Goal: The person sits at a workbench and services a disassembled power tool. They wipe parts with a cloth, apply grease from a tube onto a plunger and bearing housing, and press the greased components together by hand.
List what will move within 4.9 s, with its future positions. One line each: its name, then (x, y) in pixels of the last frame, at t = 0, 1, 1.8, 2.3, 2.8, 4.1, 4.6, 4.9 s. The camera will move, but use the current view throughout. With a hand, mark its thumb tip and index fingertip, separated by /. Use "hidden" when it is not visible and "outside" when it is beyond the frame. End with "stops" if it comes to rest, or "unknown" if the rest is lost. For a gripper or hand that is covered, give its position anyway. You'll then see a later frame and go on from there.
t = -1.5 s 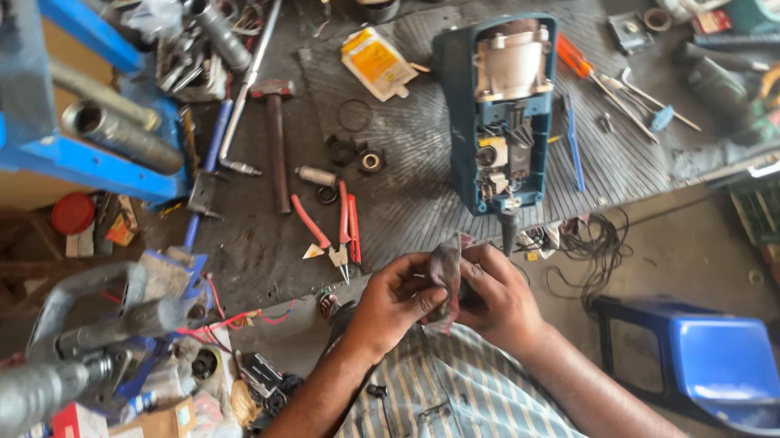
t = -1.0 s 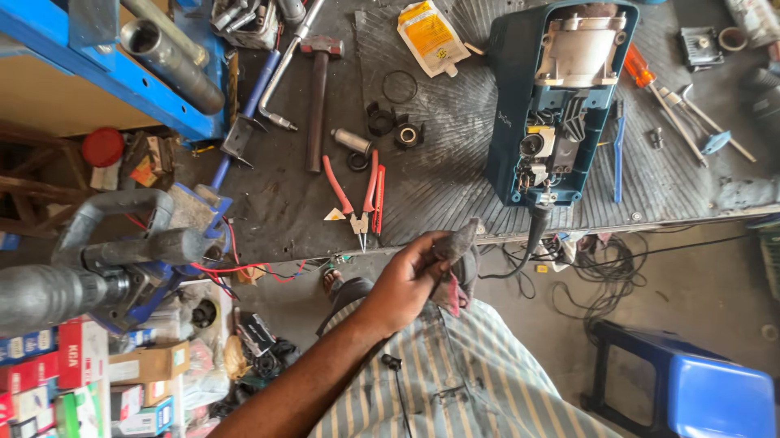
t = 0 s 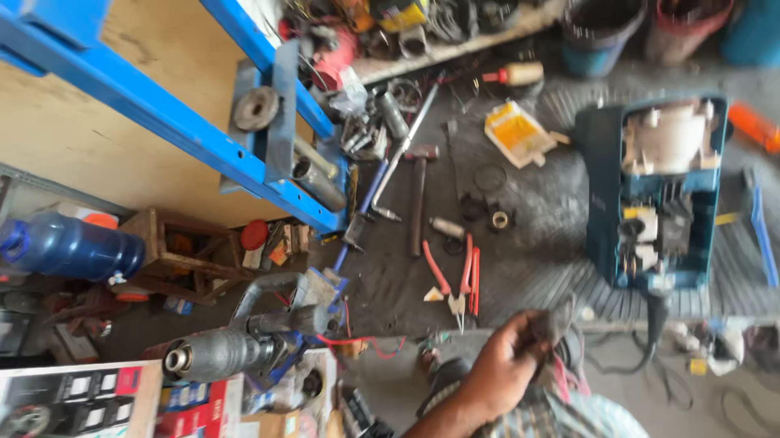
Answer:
grey and pink cloth rag: (558, 341) (556, 391) (563, 380) (589, 392) (600, 386) (502, 375) (442, 344) (410, 352)
black rubber nose cap: hidden (580, 380) (567, 351) (576, 348) (577, 346) (488, 345) (462, 342) (446, 341)
left hand: (545, 343)/(549, 320) (568, 352)/(560, 357) (559, 365)/(553, 350) (554, 373)/(556, 347) (562, 365)/(559, 347) (485, 382)/(474, 338) (435, 317)/(453, 316) (418, 337)/(433, 321)
right hand: (510, 393)/(513, 343) (575, 409)/(579, 346) (567, 380)/(570, 325) (570, 384)/(569, 326) (582, 380)/(579, 321) (504, 376)/(485, 332) (455, 346)/(452, 310) (446, 369)/(456, 348)

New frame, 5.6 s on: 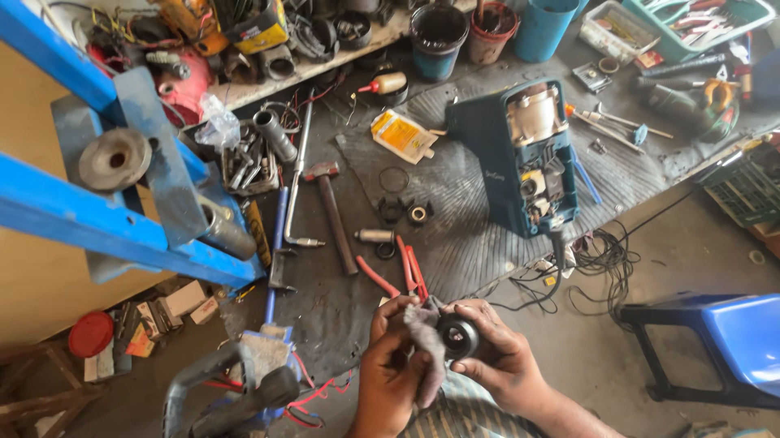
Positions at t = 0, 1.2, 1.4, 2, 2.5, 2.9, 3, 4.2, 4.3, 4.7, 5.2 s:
grey and pink cloth rag: (425, 347) (391, 274) (373, 262) stops
black rubber nose cap: (457, 336) (469, 259) (448, 281) outside outside outside outside hidden hidden hidden outside
tool barrel housing with black side handle: (232, 395) (232, 395) (232, 395) (232, 395) (203, 424) (224, 410) (224, 413) (232, 412) (235, 414) (216, 398) outside
left hand: (432, 351)/(426, 325) (398, 272)/(386, 266) (412, 294)/(401, 289) outside outside outside/(192, 431) outside outside/(175, 390) outside/(186, 394) outside outside
right hand: (452, 372)/(452, 309) (455, 279)/(450, 240) (440, 301)/(429, 260) outside outside outside outside outside outside outside outside

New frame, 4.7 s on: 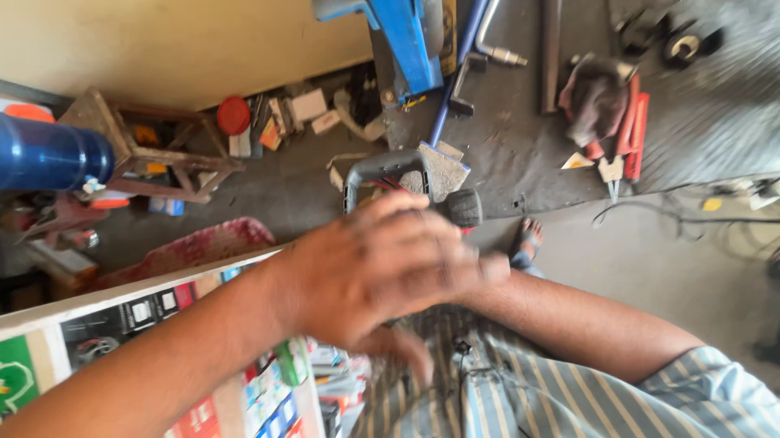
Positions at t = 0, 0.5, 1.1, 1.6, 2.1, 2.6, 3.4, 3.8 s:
black rubber nose cap: hidden (355, 270) (371, 262) (373, 252) (361, 272) (384, 249) (367, 238) (374, 245)
tool barrel housing with black side handle: (402, 195) (350, 270) (376, 247) (380, 238) (367, 269) (386, 229) (391, 219) (391, 221)
steel vise handle rod: hidden hidden hidden hidden (337, 336) (374, 274) (298, 273) (415, 292)
left hand: (427, 380)/(487, 263) (241, 273)/(296, 200) (413, 278)/(379, 231) (411, 269)/(380, 225) (321, 304)/(343, 224) (372, 252)/(363, 230) (319, 313)/(322, 241) (411, 281)/(447, 268)
right hand: (355, 309)/(336, 259) (361, 313)/(358, 226) (370, 311)/(340, 240) (366, 303)/(341, 232) (376, 328)/(355, 205) (377, 294)/(356, 228) (379, 284)/(349, 220) (382, 283)/(353, 219)

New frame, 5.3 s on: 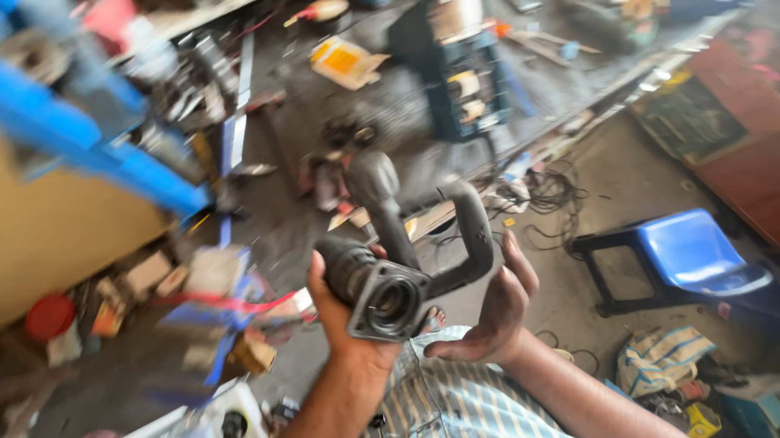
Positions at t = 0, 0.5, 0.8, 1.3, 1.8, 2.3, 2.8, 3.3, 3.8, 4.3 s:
black rubber nose cap: (329, 252) (522, 193) (576, 154) hidden hidden hidden hidden hidden hidden hidden
tool barrel housing with black side handle: (396, 274) (610, 220) (656, 167) (616, 66) (625, 38) (600, 38) (610, 31) (607, 30) (602, 34) (561, 60)
left hand: (308, 251)/(375, 250) (527, 194)/(569, 214) (579, 148)/(616, 166) (575, 90)/(605, 85) (612, 94)/(584, 45) (621, 65)/(602, 40) (591, 73)/(586, 43) (581, 64)/(580, 51) (535, 92)/(521, 76) (537, 79)/(536, 68)
right hand: (427, 350)/(496, 258) (589, 260)/(653, 203) (632, 196)/(699, 140) (618, 102)/(638, 35) (636, 84)/(640, 19) (620, 93)/(589, 49) (606, 67)/(579, 44) (600, 71)/(576, 44) (599, 72)/(581, 43) (585, 87)/(570, 52)

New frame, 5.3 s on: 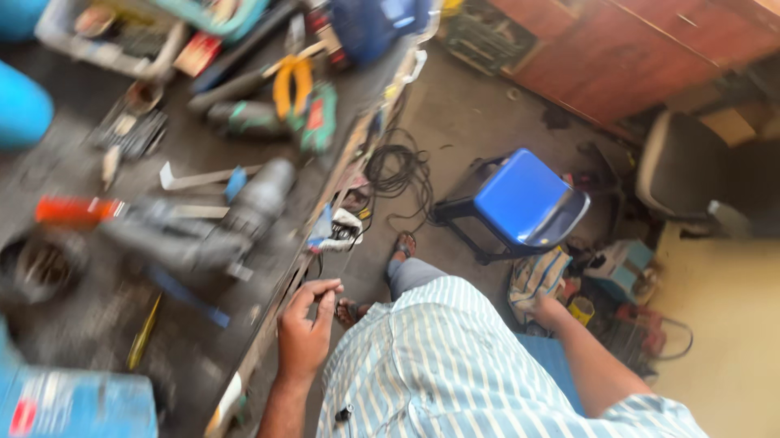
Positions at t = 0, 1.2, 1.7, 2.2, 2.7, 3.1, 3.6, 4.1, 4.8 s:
white and yellow grease tub: hidden hidden hidden hidden outside outside outside (735, 82) (570, 69)
round off-white tub lid: hidden hidden hidden hidden outside outside outside (745, 88) (564, 59)
left hand: (330, 293)/(334, 284) outside/(663, 26) outside outside outside outside outside outside (648, 69)/(637, 84)
right hand: (502, 305)/(514, 296) (651, 23)/outside outside outside outside outside outside (706, 85)/(742, 125) (558, 63)/(548, 94)

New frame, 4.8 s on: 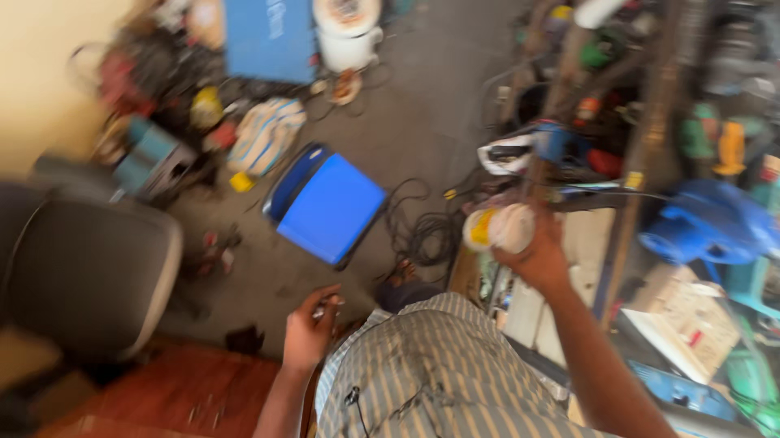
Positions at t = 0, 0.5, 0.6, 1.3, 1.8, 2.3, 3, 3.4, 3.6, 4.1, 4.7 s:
white and yellow grease tub: (494, 229) (534, 180) (548, 172) outside outside outside outside stops
round off-white tub lid: (517, 227) (561, 177) (573, 167) outside outside outside outside outside stops
left hand: (338, 294)/(338, 281) (513, 218)/(538, 154) (530, 200)/(566, 141) outside outside outside outside outside outside outside outside
right hand: (483, 250)/(515, 194) (530, 207)/(572, 145) (539, 195)/(584, 143) outside outside outside outside outside outside outside outside

